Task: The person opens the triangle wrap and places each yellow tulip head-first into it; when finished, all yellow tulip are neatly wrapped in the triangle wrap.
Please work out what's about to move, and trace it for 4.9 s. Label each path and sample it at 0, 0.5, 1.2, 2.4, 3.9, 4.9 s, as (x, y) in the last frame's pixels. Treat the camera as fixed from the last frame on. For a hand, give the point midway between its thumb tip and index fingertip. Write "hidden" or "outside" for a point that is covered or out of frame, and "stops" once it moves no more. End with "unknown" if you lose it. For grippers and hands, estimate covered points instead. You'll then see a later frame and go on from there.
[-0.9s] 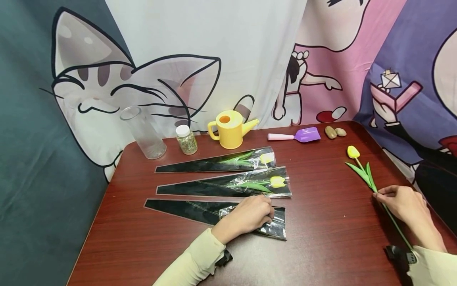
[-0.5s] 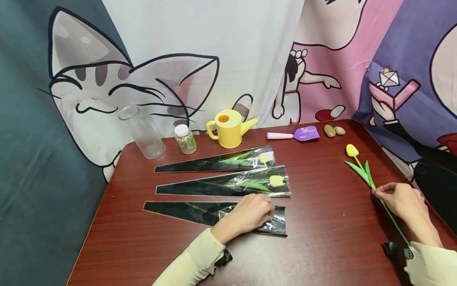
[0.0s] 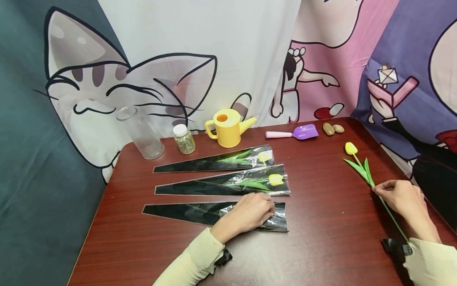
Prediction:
yellow tulip with green stem: (369, 179) (369, 180) (361, 170) (364, 187) (298, 202) (296, 204)
left hand: (271, 216) (270, 216) (273, 217) (274, 205) stops
right hand: (380, 191) (380, 192) (371, 182) (349, 193) (291, 208) (321, 200)

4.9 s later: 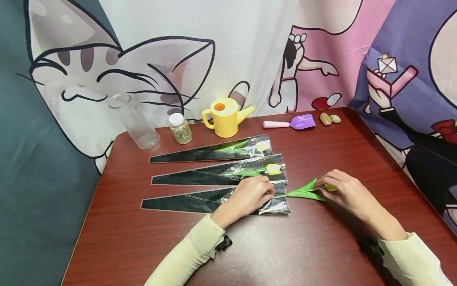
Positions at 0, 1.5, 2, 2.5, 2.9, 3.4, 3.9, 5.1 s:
yellow tulip with green stem: (295, 194) (295, 194) (296, 195) (287, 197) (281, 196) stops
right hand: (319, 190) (314, 194) (315, 194) (303, 198) (290, 197) (296, 197) (292, 197) (304, 198)

